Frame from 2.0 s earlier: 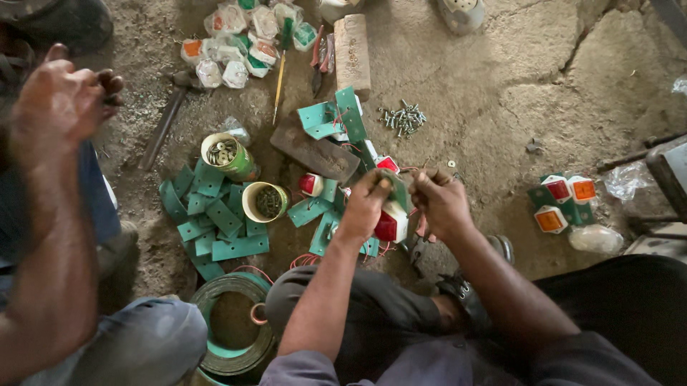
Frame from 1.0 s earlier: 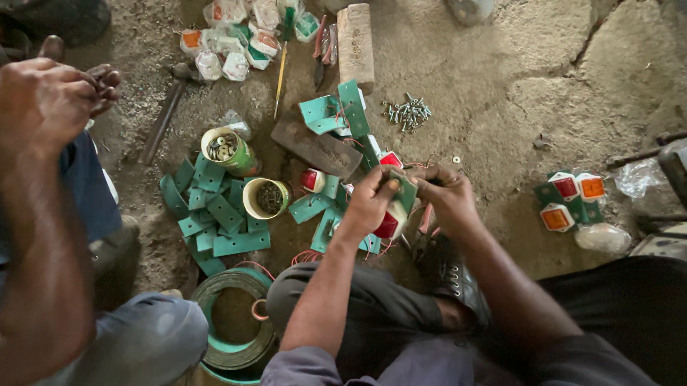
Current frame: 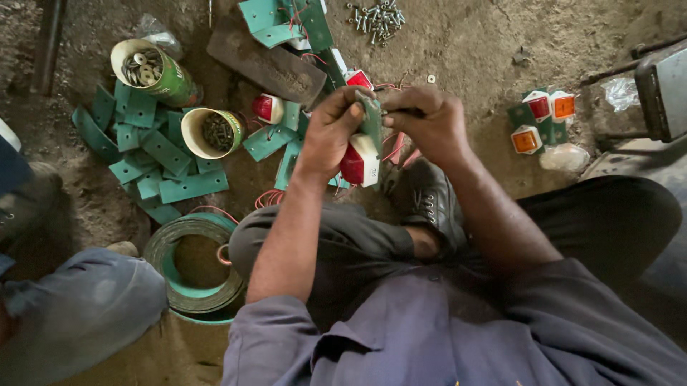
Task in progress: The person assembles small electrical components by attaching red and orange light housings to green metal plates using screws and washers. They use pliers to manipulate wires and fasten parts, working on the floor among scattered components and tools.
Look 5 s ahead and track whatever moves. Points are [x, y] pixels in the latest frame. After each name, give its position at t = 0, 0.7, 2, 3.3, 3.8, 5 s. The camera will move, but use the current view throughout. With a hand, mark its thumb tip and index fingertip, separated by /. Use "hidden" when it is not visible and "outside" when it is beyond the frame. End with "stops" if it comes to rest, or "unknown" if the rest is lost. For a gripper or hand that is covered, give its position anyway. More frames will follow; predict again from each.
red light on green plate: [362, 145] [362, 144] [354, 113] [359, 97] [365, 97] [557, 104]
left hand: [360, 106]/[369, 97] [359, 105]/[368, 96] [365, 105]/[346, 82] [374, 112]/[360, 92] [374, 116]/[362, 93] [331, 109]/[320, 89]
right hand: [388, 121]/[388, 105] [385, 107]/[376, 109] [367, 87]/[371, 83] [368, 112]/[389, 92] [367, 119]/[384, 97] [560, 123]/[551, 121]

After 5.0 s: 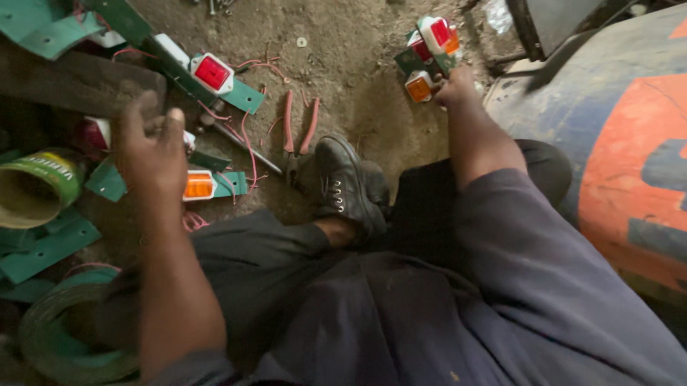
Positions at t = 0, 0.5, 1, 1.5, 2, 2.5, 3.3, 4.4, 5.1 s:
red light on green plate: [437, 41] [443, 64] stops
red light on green plate: [220, 79] [220, 79] [220, 79] [220, 79] [264, 87] stops
round metal washer: hidden hidden hidden hidden hidden hidden hidden [315, 77] [363, 0]
left hand: [177, 117]/[151, 96] [135, 99]/[107, 85] [193, 102]/[177, 92] [195, 114]/[174, 103] [189, 106]/[168, 91] outside outside outside [292, 109]/[289, 74]
right hand: [447, 59]/[438, 59] [459, 59]/[457, 58] [306, 88]/[301, 85] [253, 86]/[261, 94] [307, 74]/[304, 65] [331, 82]/[327, 73] [292, 110]/[283, 110] [315, 83]/[305, 86] [378, 0]/[360, 3]

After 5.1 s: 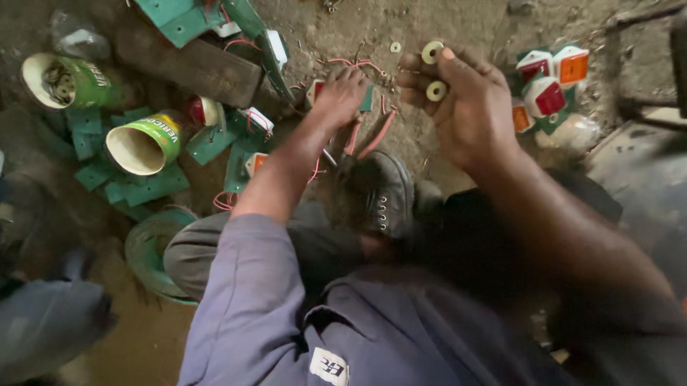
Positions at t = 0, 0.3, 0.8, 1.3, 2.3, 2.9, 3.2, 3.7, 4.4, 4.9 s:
red light on green plate: [335, 94] [345, 87] [361, 139] [370, 168] [360, 159] [349, 171] [346, 167] [252, 180] [300, 163] [302, 162]
round metal washer: [436, 91] [423, 91] hidden hidden hidden hidden [376, 115] hidden hidden hidden
small metal screw: hidden hidden hidden hidden hidden hidden hidden [232, 119] [312, 113] hidden
left hand: [360, 114]/[365, 80] [368, 95]/[355, 74] [366, 148]/[356, 132] [366, 128]/[356, 108] [357, 115]/[352, 103] [364, 139]/[350, 126] [349, 127]/[354, 117] [208, 128]/[245, 113] [295, 119]/[305, 109] [304, 121]/[305, 110]
right hand: [449, 55]/[429, 54] [436, 55]/[412, 54] [378, 109]/[369, 107] [378, 112]/[380, 109] [378, 98]/[370, 89] [356, 112]/[348, 101] [381, 90]/[365, 96] [341, 133]/[334, 155] [343, 109]/[340, 101] [331, 134]/[329, 122]

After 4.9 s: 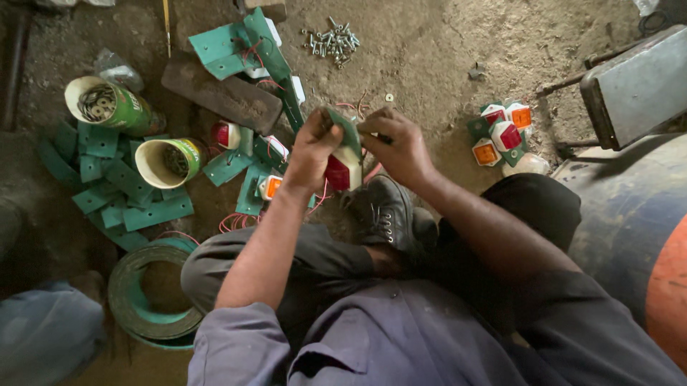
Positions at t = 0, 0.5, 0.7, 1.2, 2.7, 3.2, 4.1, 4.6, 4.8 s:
red light on green plate: [342, 157] [336, 154] [327, 154] [341, 153] [368, 158] [325, 140] [313, 144] [323, 161] [326, 167]
left hand: [340, 128]/[342, 120] [333, 128]/[333, 118] [337, 132]/[336, 120] [352, 134]/[351, 117] [375, 149]/[367, 135] [323, 117]/[329, 108] [296, 111]/[304, 96] [310, 128]/[316, 97] [310, 133]/[320, 103]
right hand: [362, 140]/[361, 130] [365, 125]/[351, 121] [363, 113]/[359, 97] [358, 103]/[348, 81] [367, 73]/[365, 73] [334, 61]/[341, 58] [332, 100]/[324, 89] [346, 111]/[346, 110] [344, 98]/[346, 121]

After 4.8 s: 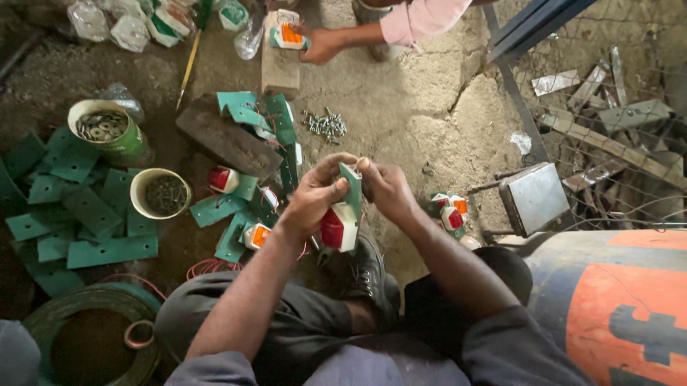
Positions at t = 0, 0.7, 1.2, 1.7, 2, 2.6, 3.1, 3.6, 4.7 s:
left hand: [343, 182]/[352, 161] [337, 186]/[346, 159] [345, 188]/[351, 162] [337, 182]/[343, 158] [338, 185]/[346, 161] [342, 185]/[349, 162] [340, 187]/[348, 161] [337, 181]/[343, 160] [334, 179]/[336, 162]
right hand: [366, 162]/[359, 181] [351, 203]/[351, 187] [355, 170]/[357, 175] [354, 168]/[351, 183] [358, 173]/[355, 180] [360, 167]/[353, 176] [359, 174]/[354, 192] [355, 183]/[354, 179] [355, 168]/[349, 171]

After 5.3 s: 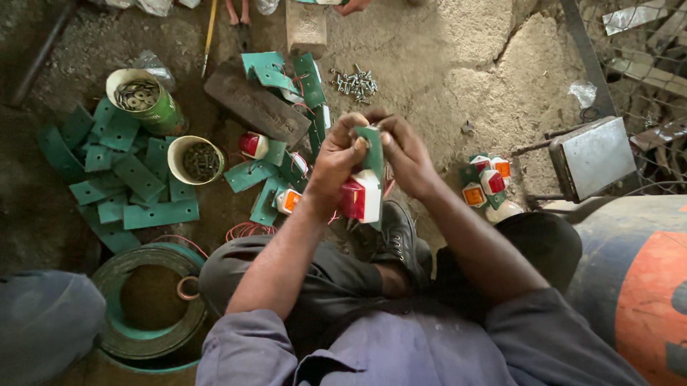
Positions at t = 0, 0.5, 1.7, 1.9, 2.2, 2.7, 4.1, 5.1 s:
red light on green plate: [363, 184] [359, 181] [361, 182] [366, 186] [364, 186] [361, 187] [504, 221] hidden
left hand: [363, 139]/[366, 122] [360, 137]/[362, 121] [362, 139]/[361, 122] [366, 142]/[365, 125] [368, 142]/[366, 126] [367, 144]/[365, 129] [341, 143]/[341, 138] unknown
right hand: [382, 131]/[375, 130] [382, 134]/[377, 130] [384, 132]/[376, 124] [382, 134]/[376, 131] [386, 129]/[373, 129] [383, 138]/[376, 132] [500, 217]/[510, 208] [485, 203]/[496, 188]

